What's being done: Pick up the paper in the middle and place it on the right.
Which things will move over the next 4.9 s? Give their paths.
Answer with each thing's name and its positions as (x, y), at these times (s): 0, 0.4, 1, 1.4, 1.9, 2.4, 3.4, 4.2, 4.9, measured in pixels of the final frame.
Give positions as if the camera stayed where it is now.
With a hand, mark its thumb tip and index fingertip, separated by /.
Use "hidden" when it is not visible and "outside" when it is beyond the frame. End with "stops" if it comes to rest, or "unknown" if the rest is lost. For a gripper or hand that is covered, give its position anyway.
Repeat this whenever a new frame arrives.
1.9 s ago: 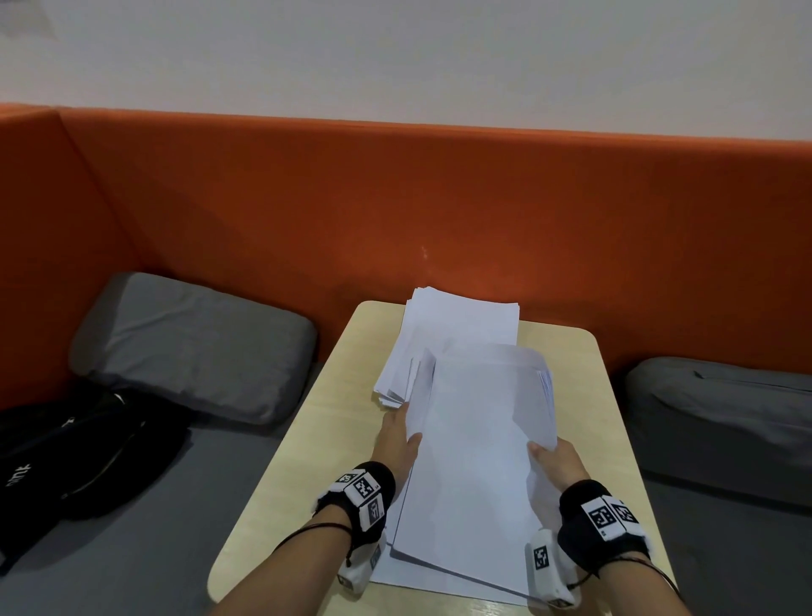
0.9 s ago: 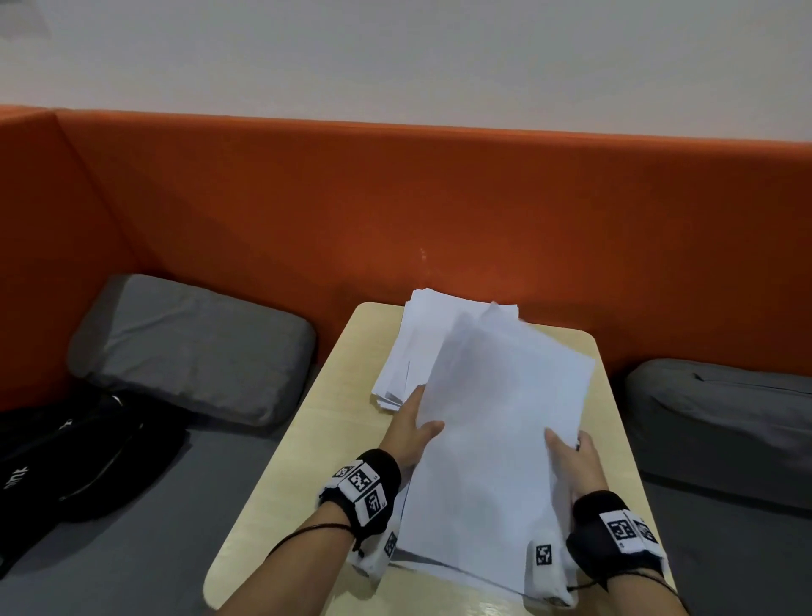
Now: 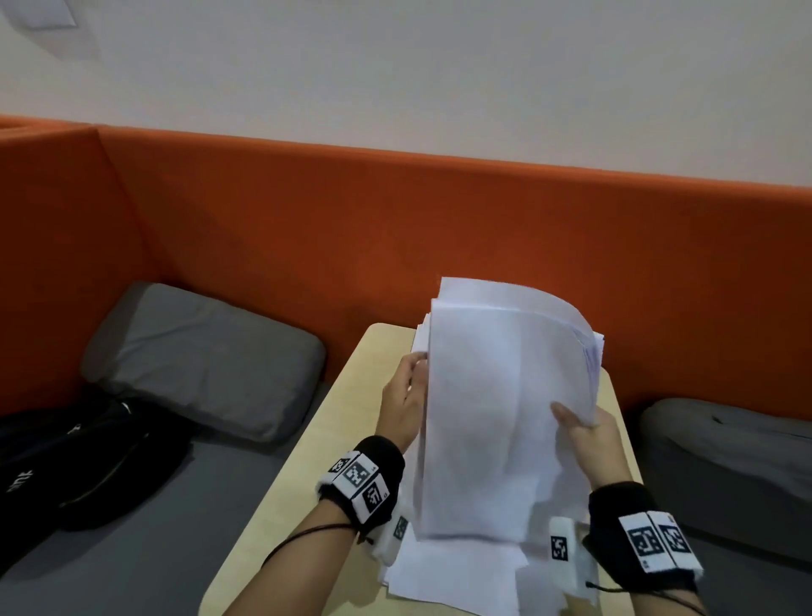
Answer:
stack of white paper: (505, 413) (481, 499) (496, 502) (496, 503) (496, 499) (490, 505) (487, 501) (525, 339) (490, 471)
left hand: (428, 360)/(437, 358) (399, 466)/(404, 445) (454, 475)/(437, 433) (436, 477)/(424, 452) (446, 473)/(450, 450) (446, 469)/(433, 432) (431, 467)/(413, 428) (456, 340)/(428, 301) (409, 441)/(408, 429)
right hand: (550, 405)/(553, 402) (546, 488)/(552, 487) (547, 494)/(553, 494) (555, 495)/(555, 495) (546, 500)/(551, 494) (544, 495)/(549, 490) (539, 493)/(540, 478) (578, 365)/(588, 351) (547, 443)/(553, 441)

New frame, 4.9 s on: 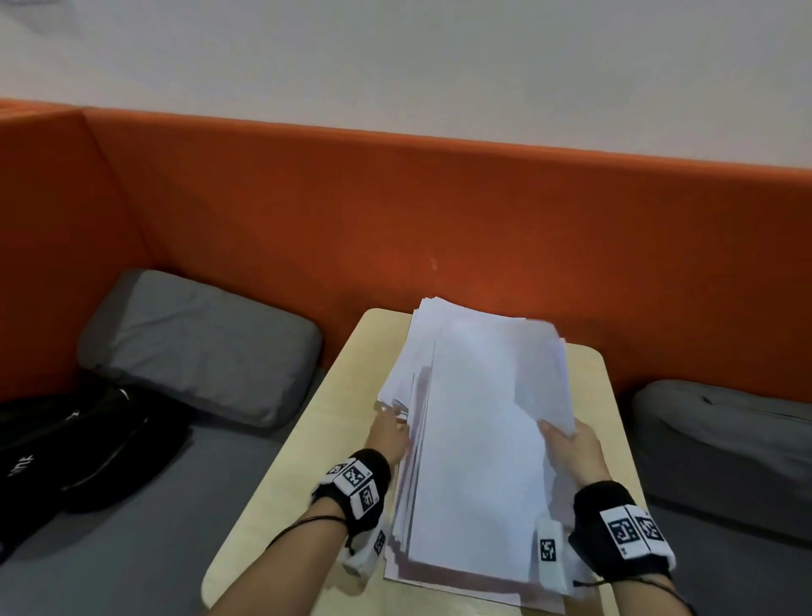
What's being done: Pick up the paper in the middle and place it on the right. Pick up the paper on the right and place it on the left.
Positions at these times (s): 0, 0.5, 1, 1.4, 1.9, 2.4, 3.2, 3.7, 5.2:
stack of white paper: (485, 451) (475, 486) (474, 485) (477, 486) (497, 425) (498, 390) (477, 494) (488, 449) (512, 346)
left hand: (405, 423)/(404, 412) (399, 455)/(410, 452) (398, 454)/(411, 447) (425, 437)/(418, 435) (456, 397)/(448, 368) (465, 342)/(454, 314) (419, 449)/(409, 455) (454, 419)/(438, 397) (432, 385)/(420, 359)
right hand: (540, 423)/(546, 421) (538, 471)/(541, 469) (539, 472)/(539, 471) (538, 470)/(539, 470) (543, 419)/(552, 409) (537, 367)/(546, 353) (533, 475)/(549, 476) (540, 428)/(536, 411) (530, 419)/(534, 418)

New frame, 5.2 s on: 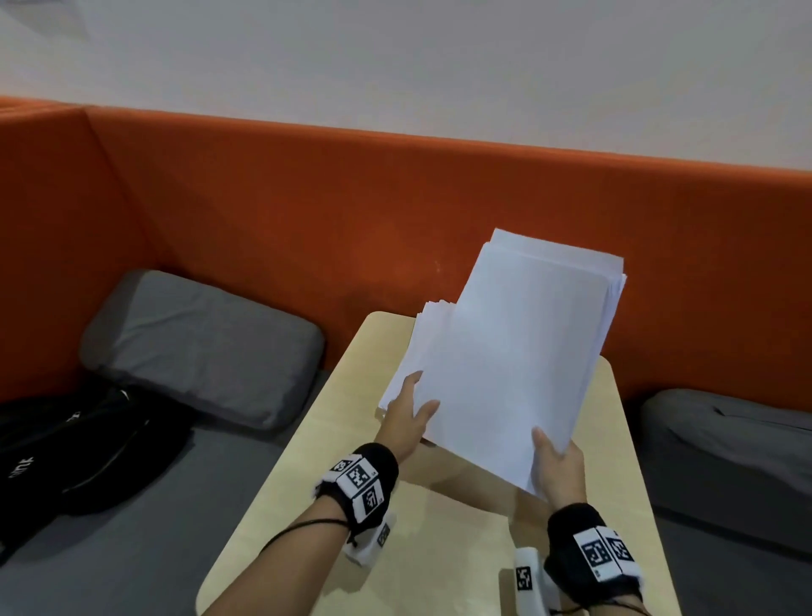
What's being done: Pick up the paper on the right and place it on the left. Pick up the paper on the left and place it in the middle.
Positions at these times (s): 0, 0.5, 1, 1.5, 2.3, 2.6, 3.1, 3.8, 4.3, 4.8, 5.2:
stack of white paper: (518, 356) (469, 367) (466, 373) (461, 371) (461, 377) (474, 348) (475, 357) (475, 374) (482, 373) (484, 377) (474, 387)
left hand: (434, 395)/(422, 368) (406, 381)/(384, 361) (417, 394)/(392, 370) (419, 384)/(401, 377) (428, 364)/(413, 369) (435, 351)/(426, 338) (434, 335)/(408, 302) (435, 329)/(421, 310) (438, 334)/(411, 299) (445, 332)/(425, 304) (452, 344)/(422, 309)
right hand: (536, 431)/(539, 429) (496, 408)/(525, 404) (494, 407)/(518, 413) (492, 389)/(506, 410) (493, 397)/(495, 389) (521, 384)/(522, 367) (512, 362)/(532, 333) (508, 352)/(525, 335) (539, 370)/(540, 334) (525, 338)/(568, 290) (458, 340)/(466, 306)

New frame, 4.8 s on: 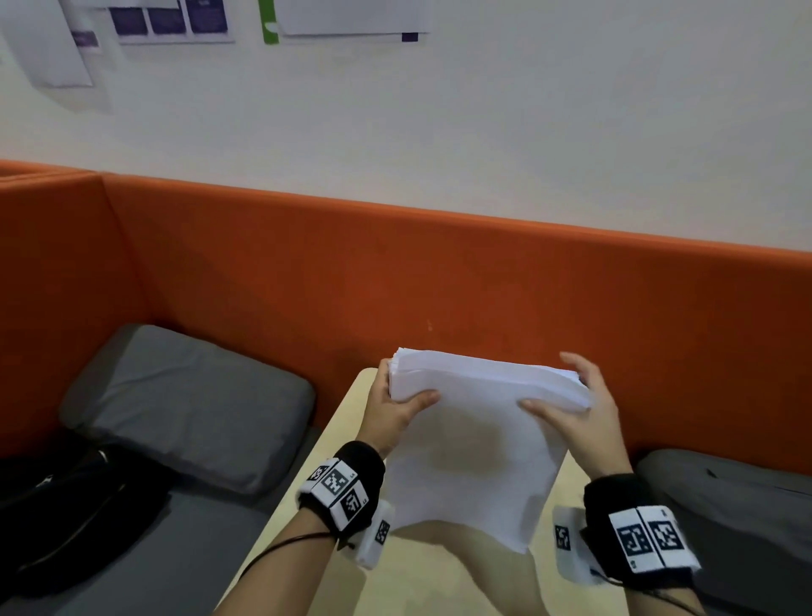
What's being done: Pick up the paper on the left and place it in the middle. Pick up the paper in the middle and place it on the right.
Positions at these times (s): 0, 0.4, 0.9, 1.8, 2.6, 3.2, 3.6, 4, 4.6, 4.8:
stack of white paper: (476, 442) (466, 452) (500, 423) (489, 476) (493, 420) (473, 469) (470, 457) (488, 398) (467, 459) (467, 460)
left hand: (437, 395)/(417, 368) (444, 408)/(415, 373) (400, 436)/(389, 409) (417, 455)/(396, 415) (416, 398)/(402, 370) (409, 431)/(397, 393) (479, 429)/(470, 404) (448, 383)/(437, 362) (434, 423)/(413, 379) (439, 416)/(405, 376)
right hand: (514, 404)/(553, 356) (450, 405)/(457, 370) (557, 381)/(564, 364) (565, 473)/(583, 453) (559, 427)/(575, 404) (539, 479)/(544, 463) (511, 438)/(523, 416) (539, 394)/(589, 360) (512, 434)/(537, 399) (515, 437)/(540, 401)

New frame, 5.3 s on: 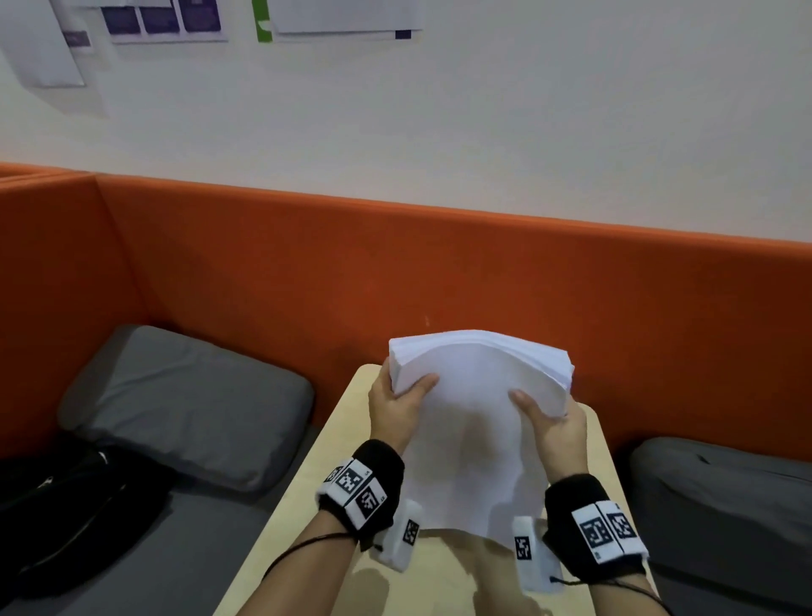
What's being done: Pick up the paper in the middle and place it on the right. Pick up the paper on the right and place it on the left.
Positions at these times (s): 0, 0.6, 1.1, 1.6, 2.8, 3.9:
stack of white paper: (472, 429) (480, 434) (472, 437) (486, 420) (466, 437) (487, 462)
left hand: (440, 375)/(422, 355) (452, 398)/(420, 364) (429, 384)/(408, 354) (446, 353)/(434, 335) (432, 441)/(418, 409) (412, 456)/(399, 424)
right hand: (514, 390)/(523, 381) (506, 409)/(533, 374) (529, 438)/(522, 400) (525, 380)/(536, 371) (468, 387)/(507, 384) (539, 462)/(563, 437)

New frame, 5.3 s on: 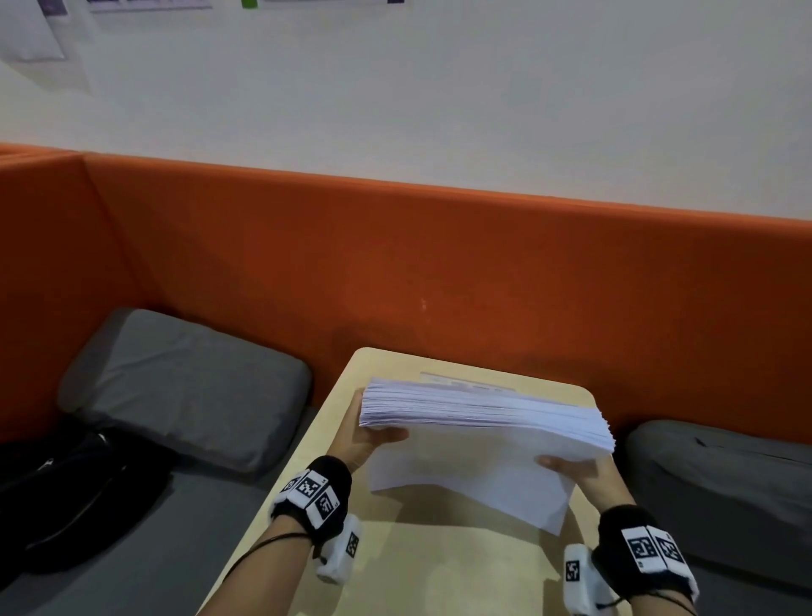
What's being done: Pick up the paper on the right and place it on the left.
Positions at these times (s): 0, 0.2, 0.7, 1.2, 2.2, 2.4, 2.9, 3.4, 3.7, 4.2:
stack of white paper: (476, 447) (477, 444) (460, 434) (458, 430) (455, 446) (457, 429) (454, 451) (444, 454) (455, 420) (480, 381)
left hand: (410, 436)/(396, 395) (411, 424)/(399, 396) (396, 415)/(377, 384) (382, 414)/(374, 391) (389, 437)/(380, 401) (392, 420)/(382, 392) (383, 430)/(375, 399) (383, 435)/(376, 402) (370, 407)/(368, 385) (431, 354)/(419, 335)
right hand: (526, 457)/(546, 434) (533, 451)/(550, 434) (520, 431)/(534, 412) (522, 419)/(538, 400) (505, 450)/(521, 429) (512, 426)/(530, 411) (519, 425)/(543, 393) (430, 417)/(437, 400) (491, 390)/(494, 368) (509, 382)/(525, 365)

